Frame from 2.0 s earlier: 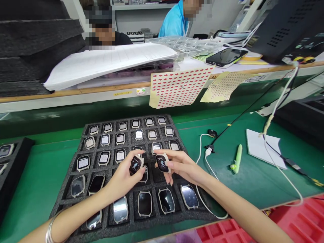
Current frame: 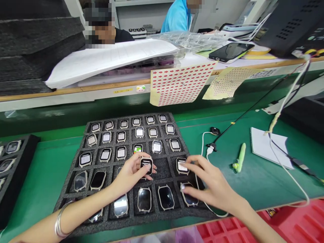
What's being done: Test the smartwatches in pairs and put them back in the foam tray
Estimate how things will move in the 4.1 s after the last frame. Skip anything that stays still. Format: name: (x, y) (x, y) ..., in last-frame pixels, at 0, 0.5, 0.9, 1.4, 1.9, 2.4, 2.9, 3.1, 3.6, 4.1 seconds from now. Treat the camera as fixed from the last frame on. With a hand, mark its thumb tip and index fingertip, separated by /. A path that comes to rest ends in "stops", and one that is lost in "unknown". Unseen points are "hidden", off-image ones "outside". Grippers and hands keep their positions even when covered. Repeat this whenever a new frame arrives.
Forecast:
silver smartwatch: (182, 165) (182, 155) stops
silver smartwatch: (146, 166) (151, 168) (166, 162) (163, 161) (161, 161) stops
silver smartwatch: hidden (124, 174) (124, 174) (124, 175) (115, 171) (109, 153) (106, 158) (104, 159) stops
silver smartwatch: hidden hidden hidden (145, 166) (139, 163) (137, 144) (137, 152) (136, 154) (134, 157) (133, 158)
left hand: (151, 165)/(150, 159) (158, 172)/(155, 161) (172, 172)/(169, 156) (127, 163)/(127, 168) (130, 165)/(129, 165) (126, 148)/(129, 140) (128, 161)/(129, 146) (128, 161)/(128, 144) (127, 162)/(131, 147) (126, 161)/(129, 147)
right hand: (182, 188)/(180, 167) (174, 217)/(174, 220) (178, 207)/(182, 207) (147, 169)/(146, 165) (136, 165)/(137, 163) (142, 146)/(137, 131) (145, 151)/(135, 142) (144, 152)/(134, 141) (142, 158)/(132, 146) (141, 157)/(131, 145)

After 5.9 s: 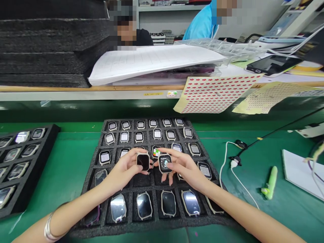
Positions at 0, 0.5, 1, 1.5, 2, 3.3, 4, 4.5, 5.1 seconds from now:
silver smartwatch: (143, 162) (142, 162) (128, 153) (112, 154) (119, 166) (122, 183) (123, 186) (122, 186) (122, 174)
silver smartwatch: (165, 163) (164, 165) (158, 173) (162, 170) (162, 170) (162, 170) (162, 170) (162, 170) hidden
silver smartwatch: hidden hidden (116, 183) (118, 181) (136, 178) (126, 193) (129, 184) (128, 204) (142, 168)
left hand: (144, 166)/(148, 152) (147, 167)/(148, 153) (136, 156)/(135, 141) (118, 157)/(119, 146) (126, 169)/(126, 151) (136, 179)/(140, 186) (140, 189)/(139, 183) (133, 194)/(138, 191) (134, 181)/(130, 163)
right hand: (165, 163)/(157, 147) (162, 172)/(156, 152) (150, 186)/(145, 181) (111, 180)/(112, 167) (136, 170)/(138, 171) (134, 197)/(123, 185) (134, 187)/(135, 181) (133, 205)/(134, 192) (141, 165)/(141, 160)

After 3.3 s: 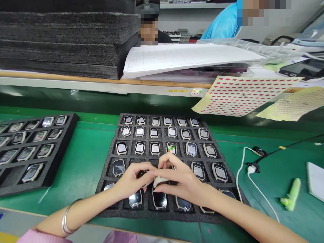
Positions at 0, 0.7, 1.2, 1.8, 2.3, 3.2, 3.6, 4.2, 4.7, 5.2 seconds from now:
silver smartwatch: (143, 174) (144, 177) (144, 177) (143, 166) (144, 166) (143, 171) (143, 171) (140, 168) (139, 167) (146, 164)
silver smartwatch: (161, 181) (160, 174) (165, 190) (173, 161) (167, 163) (172, 172) (171, 171) (169, 170) (169, 169) (167, 167)
left hand: (158, 172)/(160, 179) (160, 182)/(158, 176) (155, 185)/(160, 184) (153, 174)/(150, 157) (153, 170)/(151, 160) (149, 173)/(152, 168) (148, 174)/(151, 168) (147, 170)/(149, 164) (145, 168)/(148, 162) (151, 171)/(151, 151)
right hand: (157, 189)/(148, 176) (156, 179)/(157, 174) (157, 195)/(157, 184) (164, 160)/(163, 155) (169, 167)/(160, 151) (173, 173)/(158, 159) (172, 172)/(158, 157) (170, 171)/(158, 159) (170, 170)/(158, 158) (170, 167)/(158, 156)

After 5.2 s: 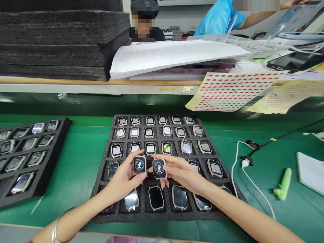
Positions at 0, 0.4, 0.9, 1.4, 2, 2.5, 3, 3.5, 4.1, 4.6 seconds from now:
silver smartwatch: (140, 165) (143, 167) (144, 169) (120, 154) (102, 162) (100, 161) (129, 148) (137, 157) (137, 163) (137, 165)
silver smartwatch: (159, 168) (163, 168) (163, 170) (151, 169) (158, 164) (158, 164) hidden hidden hidden hidden
silver smartwatch: (113, 169) (113, 169) (113, 169) (113, 169) (113, 169) (116, 162) (153, 154) (150, 153) (153, 157) (153, 158)
left hand: (146, 171)/(145, 152) (143, 169)/(149, 157) (145, 170)/(150, 160) (122, 156)/(123, 146) (108, 159)/(104, 153) (107, 156)/(102, 151) (136, 147)/(132, 140) (144, 161)/(141, 149) (142, 165)/(142, 155) (142, 167)/(142, 157)
right hand: (163, 167)/(152, 156) (164, 167)/(156, 153) (162, 169)/(155, 156) (153, 179)/(147, 161) (156, 206)/(152, 205) (118, 157)/(121, 156) (146, 146)/(148, 142) (156, 154)/(148, 142) (159, 156)/(151, 150) (157, 161)/(148, 152)

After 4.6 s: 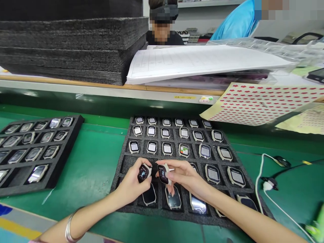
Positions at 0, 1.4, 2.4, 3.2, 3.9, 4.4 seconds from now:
silver smartwatch: (144, 173) (142, 172) (147, 167) (148, 168) (139, 162) (139, 162)
silver smartwatch: (164, 173) (165, 176) (164, 172) (167, 172) (151, 168) (152, 167)
left hand: (148, 176)/(150, 166) (147, 175)/(148, 164) (149, 173)/(150, 156) (147, 171)/(151, 158) (143, 161)/(144, 151) (142, 159)/(143, 152)
right hand: (166, 173)/(157, 162) (167, 177)/(156, 166) (167, 170)/(157, 159) (166, 170)/(159, 157) (152, 178)/(147, 162) (150, 195)/(147, 190)

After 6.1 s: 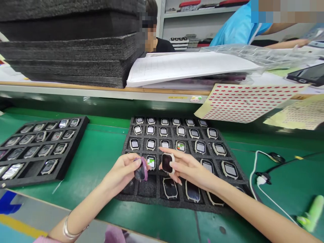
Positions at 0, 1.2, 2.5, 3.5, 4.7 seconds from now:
silver smartwatch: (168, 163) (165, 165) (166, 168) (168, 165) (159, 174)
purple smartwatch: (141, 169) (149, 165) (148, 168) (145, 159) (139, 158)
left hand: (143, 159)/(144, 162) (153, 170)/(155, 154) (152, 172)/(155, 156) (149, 165)/(150, 152) (141, 161)/(142, 149)
right hand: (170, 162)/(159, 148) (170, 165)/(160, 154) (168, 168)/(159, 159) (171, 164)/(161, 156) (158, 189)/(151, 161)

